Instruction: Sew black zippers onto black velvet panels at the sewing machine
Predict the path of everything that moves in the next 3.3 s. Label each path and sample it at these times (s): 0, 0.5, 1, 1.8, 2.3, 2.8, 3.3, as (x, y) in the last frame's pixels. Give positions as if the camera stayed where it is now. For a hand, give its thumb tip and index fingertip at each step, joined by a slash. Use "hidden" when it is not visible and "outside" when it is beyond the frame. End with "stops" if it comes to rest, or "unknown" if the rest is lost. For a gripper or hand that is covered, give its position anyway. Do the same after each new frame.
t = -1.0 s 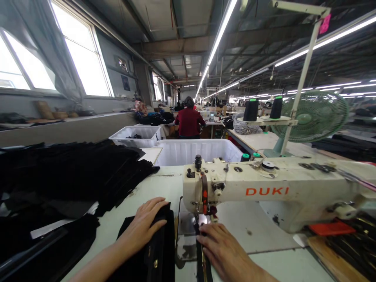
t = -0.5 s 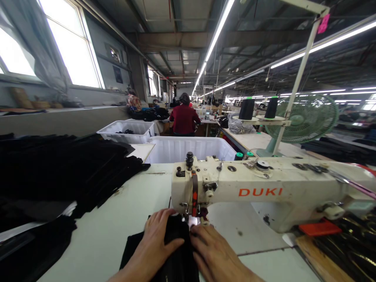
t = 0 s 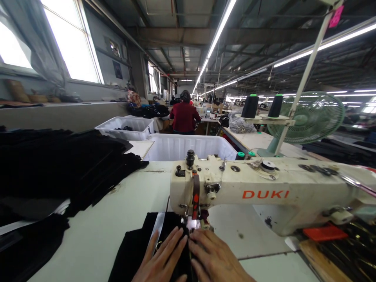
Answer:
black velvet panel with white label: (154, 255) (154, 252) (156, 245) (155, 241) (150, 275) outside outside
black zipper with gold teeth: (192, 262) (191, 259) (190, 252) (189, 247) (193, 280) outside outside
left hand: (182, 269)/(187, 240) (180, 266)/(189, 240) (180, 260)/(189, 235) (179, 258)/(190, 231) outside/(190, 263) outside outside
right hand: (191, 261)/(185, 243) (192, 260)/(188, 241) (189, 253)/(186, 231) (191, 248)/(186, 227) (213, 279)/(193, 254) outside outside

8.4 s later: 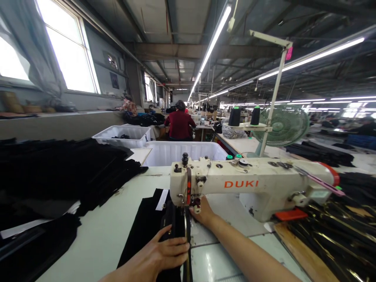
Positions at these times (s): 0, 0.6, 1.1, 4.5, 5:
black velvet panel with white label: (156, 233) (156, 223) (157, 215) (215, 238) (216, 236)
black zipper with gold teeth: (186, 237) (185, 229) (184, 221) (186, 241) (186, 240)
left hand: outside/(196, 260) (177, 249)/(190, 241) (177, 254)/(190, 228) unknown
right hand: (186, 199)/(187, 194) (192, 229)/(182, 218) (195, 234)/(184, 235) (190, 252)/(183, 238) (188, 255)/(184, 243)

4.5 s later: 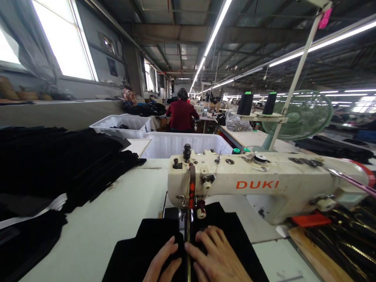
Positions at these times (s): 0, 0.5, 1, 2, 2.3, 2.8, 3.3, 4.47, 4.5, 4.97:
black velvet panel with white label: (222, 244) (223, 242) (222, 238) (218, 232) (218, 233) (218, 234) (219, 233) (226, 256) (228, 263) (231, 267)
black zipper with gold teeth: (188, 247) (188, 245) (189, 243) (186, 238) (186, 238) (186, 239) (186, 239) (188, 263) (189, 265) (189, 258)
plain black velvet panel: hidden hidden hidden (151, 237) (151, 237) (151, 237) (152, 236) (146, 262) (144, 266) outside
right hand: (192, 260)/(185, 244) (191, 262)/(186, 249) (193, 257)/(188, 238) (189, 254)/(186, 234) (187, 254)/(185, 234) (189, 254)/(186, 234) (192, 250)/(186, 234) (197, 266)/(187, 246) (197, 281)/(187, 254) outside

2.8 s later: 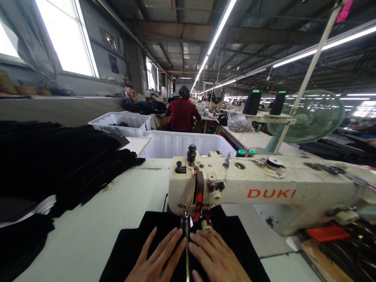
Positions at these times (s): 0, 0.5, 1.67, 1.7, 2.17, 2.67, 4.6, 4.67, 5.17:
black velvet panel with white label: (224, 247) (224, 246) (234, 277) outside outside outside (228, 267) stops
black zipper with gold teeth: (187, 252) (187, 251) outside outside (192, 278) outside (188, 263) stops
plain black velvet panel: (148, 249) (149, 248) outside outside outside outside (137, 275) (138, 276) (138, 273)
left hand: (177, 264)/(189, 241) (174, 265)/(187, 243) outside/(190, 265) outside/(189, 278) outside outside outside outside outside
right hand: (190, 270)/(188, 247) (193, 265)/(188, 246) outside/(189, 263) outside/(189, 272) outside outside outside outside outside

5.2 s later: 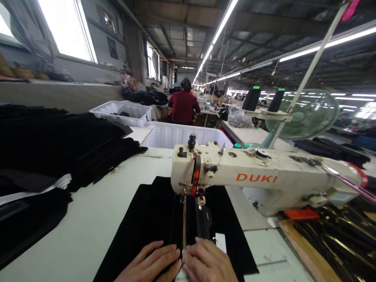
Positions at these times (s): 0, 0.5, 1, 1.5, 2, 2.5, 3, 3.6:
black velvet panel with white label: (216, 231) (213, 212) (210, 199) (212, 200) (210, 198) (214, 198) (213, 196) (212, 195)
black zipper with gold teeth: (184, 227) (185, 210) (184, 196) stops
plain black velvet panel: (146, 231) (151, 208) (154, 192) (154, 195) (154, 198) (155, 194) (154, 190) (154, 189)
left hand: (169, 281)/(187, 264) (172, 241)/(188, 230) (175, 241)/(187, 207) (172, 233)/(185, 207) (172, 232)/(185, 210) (172, 235)/(186, 210) (172, 226)/(185, 205) (173, 223)/(183, 201)
right hand: (187, 257)/(181, 255) (186, 226)/(183, 228) (189, 212)/(183, 206) (188, 208)/(187, 198) (191, 195)/(185, 191) (188, 216)/(183, 211) (185, 212)/(181, 204) (186, 210)/(181, 205)

